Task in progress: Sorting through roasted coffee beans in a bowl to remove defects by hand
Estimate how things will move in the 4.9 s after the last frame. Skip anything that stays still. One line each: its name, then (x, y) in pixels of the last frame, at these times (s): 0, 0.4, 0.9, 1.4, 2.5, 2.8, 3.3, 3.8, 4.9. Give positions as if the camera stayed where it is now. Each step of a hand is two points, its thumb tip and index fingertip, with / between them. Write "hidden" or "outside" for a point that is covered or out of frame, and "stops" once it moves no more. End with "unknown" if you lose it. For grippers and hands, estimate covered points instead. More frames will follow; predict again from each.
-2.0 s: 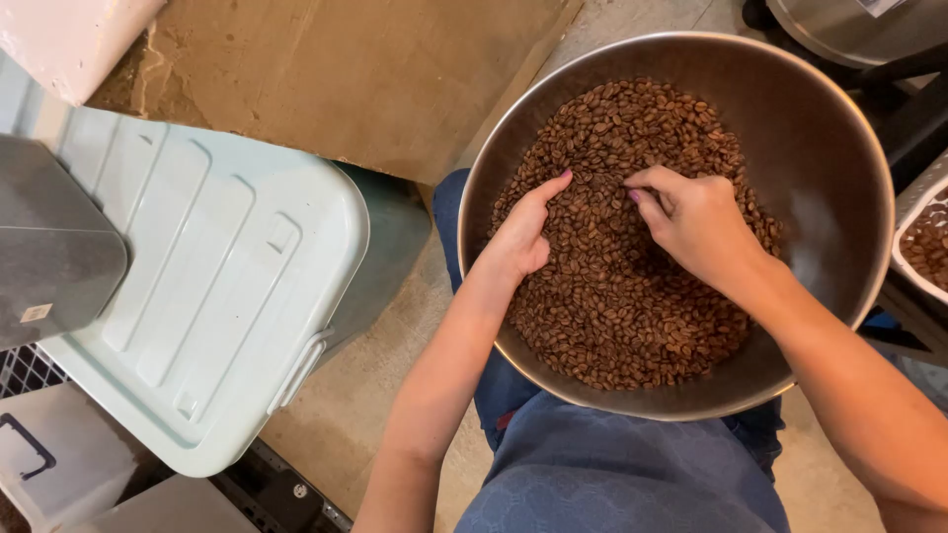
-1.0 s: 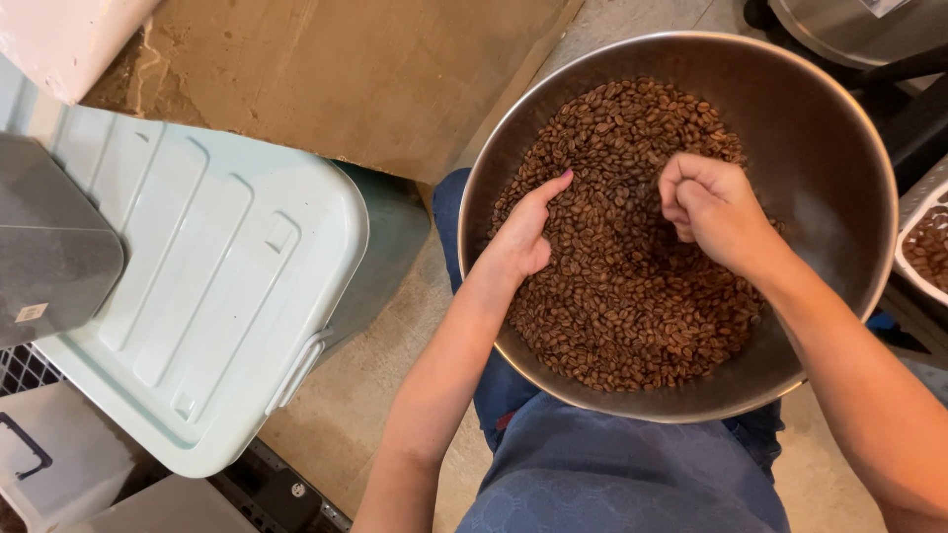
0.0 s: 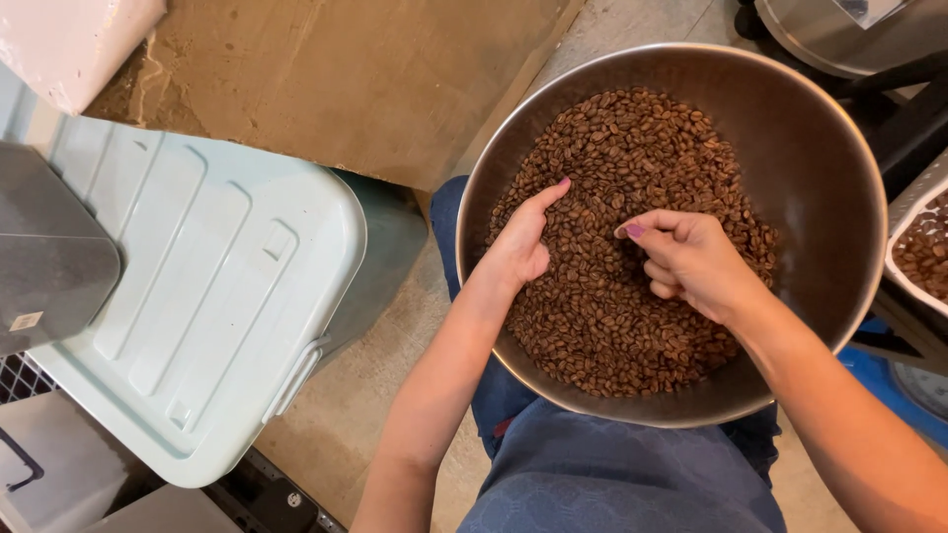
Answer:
pale brown coffee bean: (621, 232) (625, 239) (639, 270) (654, 278) hidden hidden hidden hidden hidden
left hand: (573, 176)/(575, 203) (582, 168)/(564, 206) (591, 169)/(564, 203) (573, 185)/(559, 202) (577, 198)/(590, 187) (578, 188)/(606, 188) (566, 191)/(579, 172) (541, 182)/(532, 157) (554, 171)/(569, 189)
right hand: (631, 234)/(616, 238) (632, 243)/(621, 245) (647, 271)/(633, 281) (655, 283)/(656, 294) (706, 296)/(705, 306) outside/(926, 235) (921, 239)/(902, 228) (810, 178)/(790, 152) (610, 172)/(613, 168)

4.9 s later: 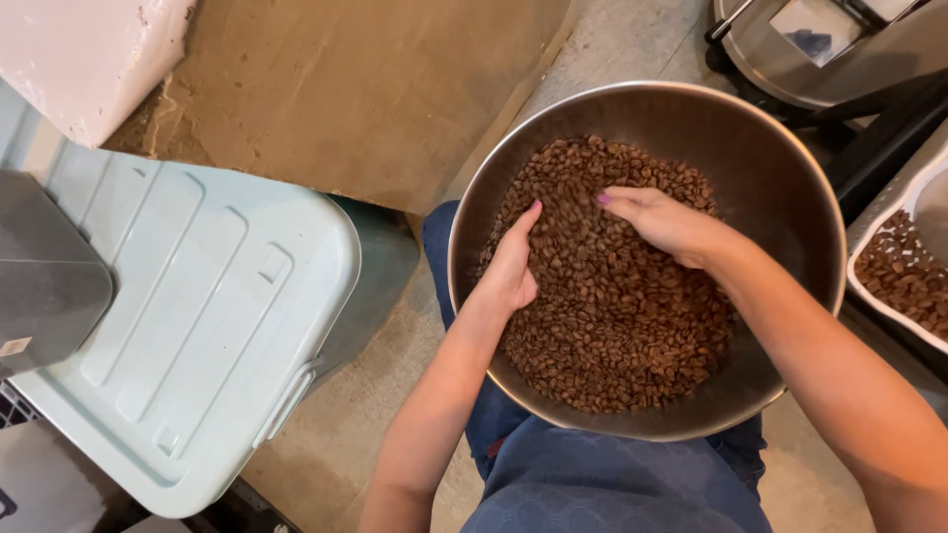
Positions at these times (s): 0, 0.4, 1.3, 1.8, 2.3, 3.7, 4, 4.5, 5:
handful of roasted coffee beans: (578, 244) (580, 254) (551, 256) (556, 257) (562, 258) stops
brown coffee bean: hidden hidden hidden hidden hidden (646, 297) (645, 295) (658, 290) (712, 273)
left hand: (544, 195)/(559, 212) (554, 208)/(581, 224) (548, 208)/(584, 215) (550, 202)/(585, 216) (546, 215)/(591, 212) (551, 219)/(579, 204) stops
right hand: (596, 196)/(599, 192) (609, 199)/(588, 205) (575, 259)/(566, 247) (591, 247)/(586, 245) (929, 271)/(924, 268) (651, 304)/(645, 293) (649, 303)/(646, 293) (661, 290)/(662, 287) (712, 287)/(715, 270)

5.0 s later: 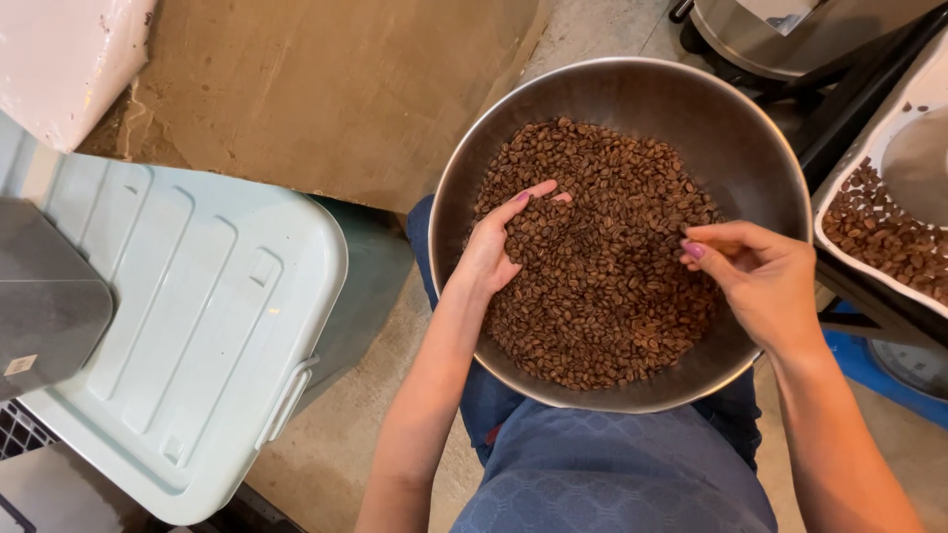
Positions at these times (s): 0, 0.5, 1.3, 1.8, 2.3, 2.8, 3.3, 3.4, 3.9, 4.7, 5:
handful of roasted coffee beans: (541, 232) (541, 233) (541, 234) (562, 233) (596, 257) (583, 238) (582, 241) (581, 240) (565, 239) (555, 243) (553, 242)
brown coffee bean: (684, 237) (647, 251) hidden hidden hidden hidden hidden hidden hidden hidden hidden
left hand: (528, 196)/(556, 185) (528, 196)/(557, 185) (527, 201)/(556, 186) (531, 203)/(548, 187) (573, 193)/(555, 202) (552, 185)/(571, 204) (542, 194)/(569, 209) (543, 192)/(570, 208) (545, 190)/(575, 202) stops
right hand: (685, 251)/(686, 234) (661, 260)/(639, 239) (897, 223)/(899, 216) (700, 284)/(729, 242) (673, 224)/(675, 223) (640, 195)/(622, 214) (640, 195)/(654, 213) (637, 197)/(655, 213) (614, 214)/(620, 189) (563, 214)/(562, 213) (560, 216)/(558, 210)

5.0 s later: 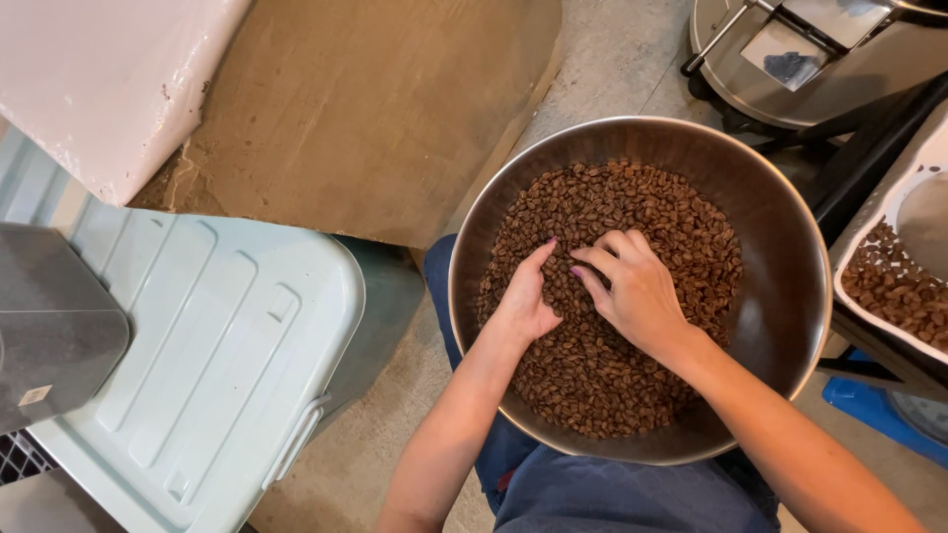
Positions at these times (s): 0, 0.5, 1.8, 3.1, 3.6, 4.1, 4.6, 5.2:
brown coffee bean: hidden hidden hidden (644, 218) (642, 247) (642, 246) (658, 253) hidden
right hand: (578, 266)/(577, 260) (574, 265)/(575, 263) (752, 236)/(742, 211) (651, 222)/(648, 214) (649, 247)/(643, 248) (650, 243)/(634, 251) (662, 251)/(655, 257) (659, 261)/(644, 248)

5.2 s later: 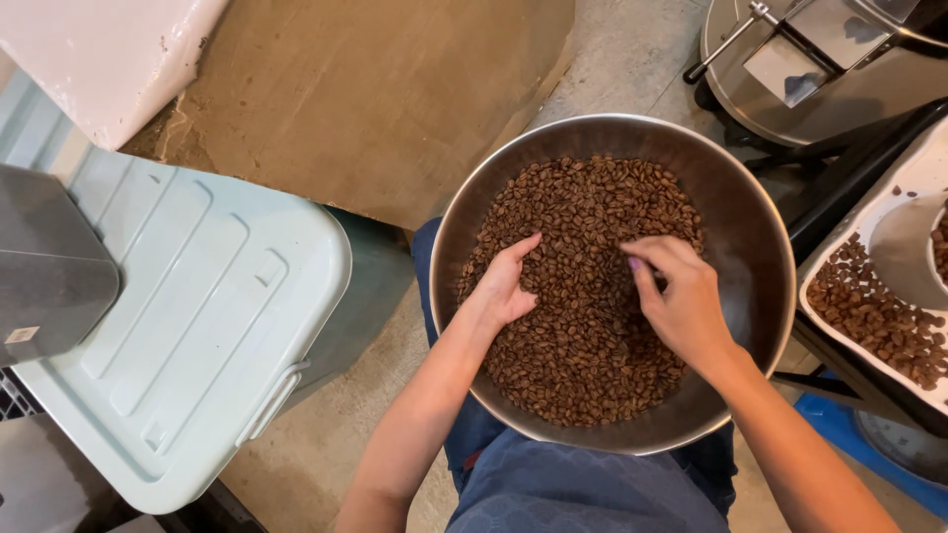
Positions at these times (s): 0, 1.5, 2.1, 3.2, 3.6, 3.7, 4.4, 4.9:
handful of roasted coffee beans: (561, 275) (572, 306) (567, 292) (552, 286) (555, 290) (552, 288) (557, 306) (552, 310)
left hand: (541, 232)/(567, 240) (548, 253)/(536, 253) (554, 237)/(564, 250) (542, 245)/(559, 257) (547, 247)/(561, 252) (544, 247)/(560, 251) (540, 267)/(544, 260) (515, 280)/(500, 259)
right hand: (636, 258)/(622, 244) (648, 255)/(656, 253) (619, 271)/(643, 251) (615, 286)/(606, 290) (662, 290)/(642, 284) (735, 271)/(715, 260) (907, 334)/(906, 319) (680, 346)/(673, 326)

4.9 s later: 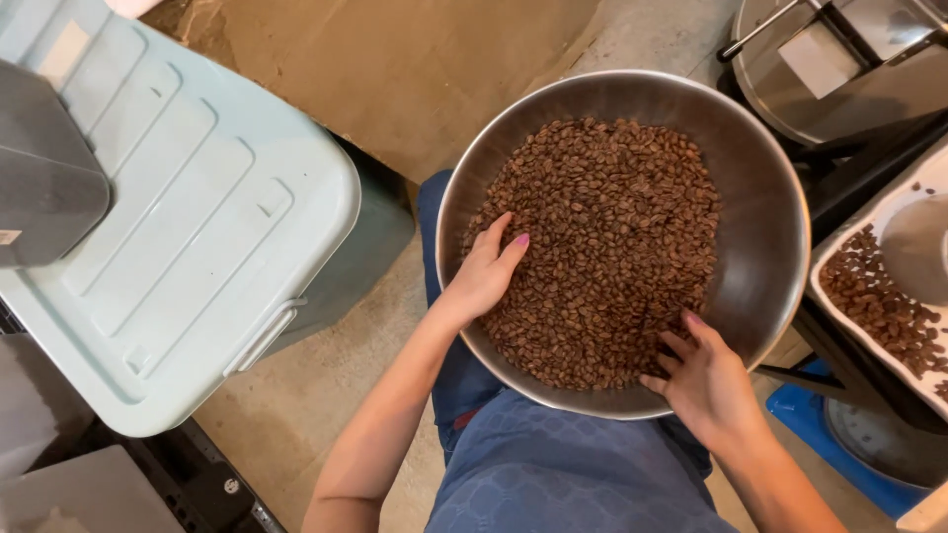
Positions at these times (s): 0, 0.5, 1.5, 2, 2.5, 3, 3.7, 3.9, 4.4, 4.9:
handful of roasted coffee beans: (557, 269) (549, 253) (551, 237) (547, 238) (550, 238) (550, 233) (542, 222) (542, 224) (549, 230) hidden
left hand: (525, 233)/(509, 214) (527, 182)/(519, 207) (530, 171)/(530, 191) (529, 166)/(529, 190) (531, 191)/(550, 199) (533, 183)/(542, 198) (528, 168)/(534, 184) (533, 173)/(542, 190) (543, 173)/(549, 196) (573, 210)/(547, 212)
right hand: (684, 315)/(676, 299) (642, 252)/(609, 262) (611, 232)/(643, 216) (644, 226)/(636, 191) (581, 254)/(572, 230) (598, 313)/(591, 305) (624, 237)/(617, 226) (636, 232)/(628, 221) (627, 233)/(620, 221) (614, 238)/(633, 248)

